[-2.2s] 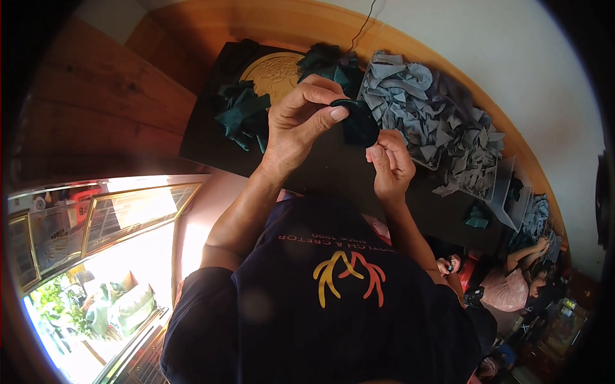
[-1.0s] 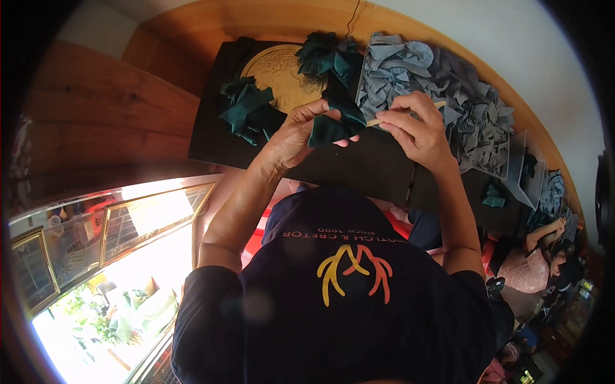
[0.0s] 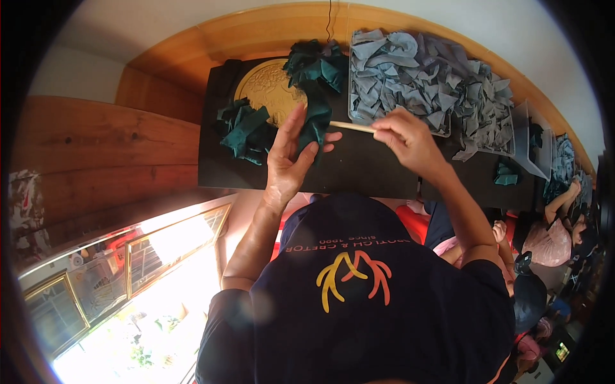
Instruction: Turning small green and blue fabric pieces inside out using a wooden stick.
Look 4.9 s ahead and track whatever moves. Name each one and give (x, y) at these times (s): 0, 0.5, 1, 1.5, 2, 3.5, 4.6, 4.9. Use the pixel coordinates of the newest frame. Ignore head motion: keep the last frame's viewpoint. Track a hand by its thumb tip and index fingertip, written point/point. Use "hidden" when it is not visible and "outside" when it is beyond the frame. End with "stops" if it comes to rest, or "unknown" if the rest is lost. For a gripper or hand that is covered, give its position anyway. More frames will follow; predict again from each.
dark green velvet fabric piece: (315, 120) (320, 120) (336, 97) (324, 108) (337, 117) (343, 133) (342, 113) (352, 119)
left hand: (317, 146)/(306, 105) (320, 142)/(321, 108) (318, 147)/(322, 136) (309, 99)/(305, 85) (330, 117)/(325, 108) (332, 119)/(339, 113) (357, 102)/(361, 86) (350, 99)/(351, 89)
right hand: (381, 134)/(378, 126) (377, 136)/(373, 132) (367, 134)/(364, 127) (367, 141)/(362, 133) (366, 138)/(363, 131) (377, 135)/(377, 128) (366, 135)/(361, 131) (368, 131)/(370, 125)

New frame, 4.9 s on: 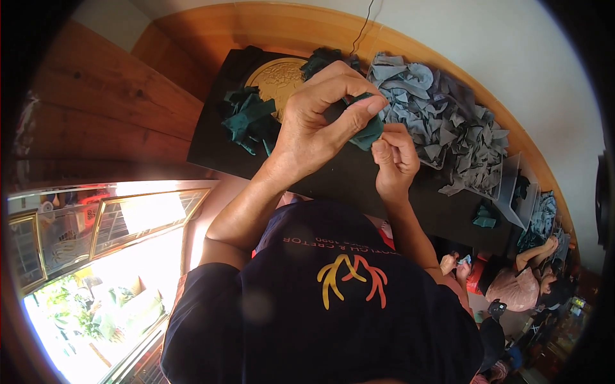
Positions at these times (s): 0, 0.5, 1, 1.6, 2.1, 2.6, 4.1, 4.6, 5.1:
dark green velvet fabric piece: (367, 127) (359, 133) (368, 111) (371, 127) (382, 125) (382, 128) (383, 134) (374, 133) (359, 126)
wooden stick: hidden (369, 175) (367, 166) (366, 161) (366, 156) hidden hidden hidden (377, 143)
left hand: (377, 106)/(379, 98) (385, 132)/(386, 125) (392, 129)/(391, 70) (393, 135)/(397, 119) (378, 136)/(382, 123) (375, 134)/(377, 120) (379, 136)/(379, 120) (366, 136)/(362, 122) (380, 130)/(378, 114)
right hand: (375, 143)/(378, 138) (375, 149)/(374, 151) (376, 142)/(374, 139) (376, 142)/(374, 137) (389, 139)/(377, 132) (384, 143)/(379, 142) (385, 146)/(386, 143) (383, 146)/(385, 145) (377, 150)/(379, 148)

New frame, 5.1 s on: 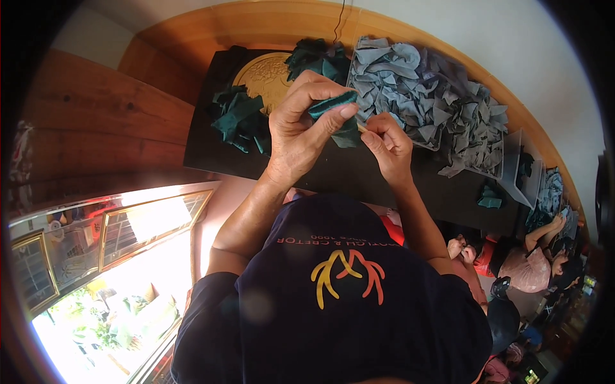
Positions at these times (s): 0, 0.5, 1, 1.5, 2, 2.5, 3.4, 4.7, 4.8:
dark green velvet fabric piece: (338, 113) (339, 113) (344, 114) (349, 126) (350, 130) (351, 136) (310, 117) hidden hidden
wooden stick: (362, 129) (368, 124) hidden hidden hidden hidden (337, 123) (353, 155) (358, 159)
left hand: (356, 114)/(351, 98) (339, 101)/(339, 91) (358, 108)/(358, 100) (353, 105)/(354, 95) (362, 111)/(366, 108) (378, 122)/(382, 121) (295, 98)/(304, 94) (271, 207)/(273, 202) (264, 209)/(267, 204)
right hand: (362, 135)/(365, 133) (370, 131)/(371, 127) (365, 129)/(365, 123) (365, 137)/(363, 134) (368, 138)/(364, 138) (368, 142)/(363, 144) (351, 135)/(353, 136) (358, 164)/(355, 154) (363, 165)/(361, 154)

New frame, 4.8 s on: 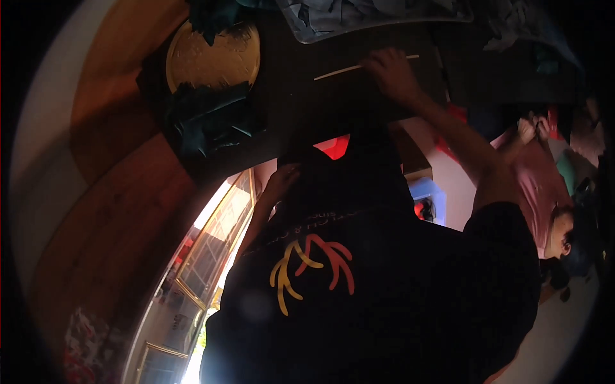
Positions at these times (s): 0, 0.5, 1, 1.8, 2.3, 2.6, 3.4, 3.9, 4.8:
left hand: (298, 174)/(298, 165) (319, 180)/(318, 171) (338, 158)/(338, 146) (306, 118)/(301, 107) (266, 118)/(257, 111) (281, 137)/(275, 132) (316, 146)/(314, 143) (309, 149)/(307, 146) (321, 148)/(320, 141)
right hand: (375, 68)/(363, 57) (375, 73)/(363, 63) (386, 80)/(371, 68) (376, 72)/(367, 65) (369, 64)/(367, 60) (375, 57)/(375, 47) (386, 175)/(390, 162) (383, 185)/(385, 173) (394, 186)/(392, 175)

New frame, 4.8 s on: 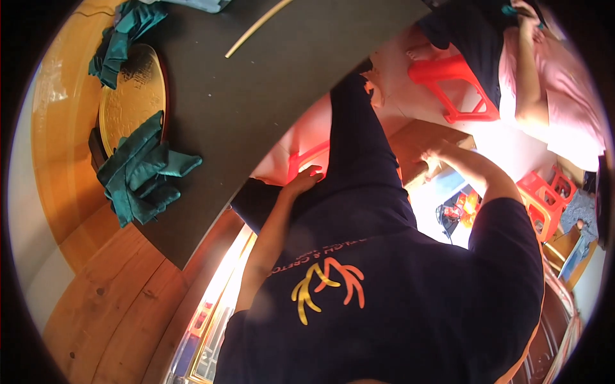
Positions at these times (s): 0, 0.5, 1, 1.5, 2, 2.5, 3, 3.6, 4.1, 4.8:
left hand: (325, 174)/(322, 167) (338, 155)/(329, 160) (319, 128)/(314, 132) (292, 129)/(287, 128) (255, 175)/(252, 171) (225, 171)/(224, 166) (233, 173)/(228, 165) (250, 166)/(247, 157) (274, 201)/(281, 189) (271, 169)/(273, 162)
right hand: (434, 179)/(425, 166) (440, 179)/(431, 168) (440, 167)/(431, 157) (437, 161)/(429, 151) (425, 183)/(410, 173) (420, 183)/(412, 168) (417, 178)/(414, 163) outside unknown

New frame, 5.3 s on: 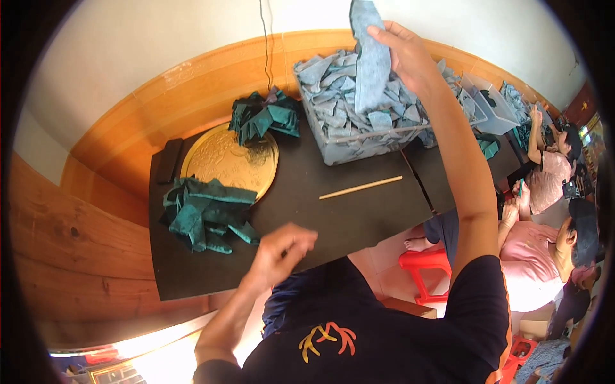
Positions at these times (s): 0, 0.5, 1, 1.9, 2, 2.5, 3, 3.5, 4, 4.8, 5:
light blue-gray fabric piece: (371, 56) (301, 182) (294, 202) (301, 199) (302, 201) (303, 203) (292, 204) (289, 193) (290, 195) (279, 204) (286, 202)
left hand: (308, 242)/(312, 236) (294, 194)/(292, 189) (285, 200)/(284, 197) (287, 205)/(295, 203) (291, 208)/(296, 204) (293, 205)/(297, 206) (292, 203)/(288, 206) (287, 195)/(282, 201) (287, 191)/(285, 199) (280, 192)/(273, 180) (284, 194)/(278, 186)
right hand: (374, 30)/(367, 28) (298, 154)/(299, 146) (307, 181)/(305, 163) (310, 198)/(302, 171) (310, 199)/(302, 173) (311, 205)/(302, 178) (300, 213)/(305, 201) (291, 204)/(295, 200) (290, 205)/(295, 200) (280, 225)/(288, 217) (283, 206)/(293, 199)

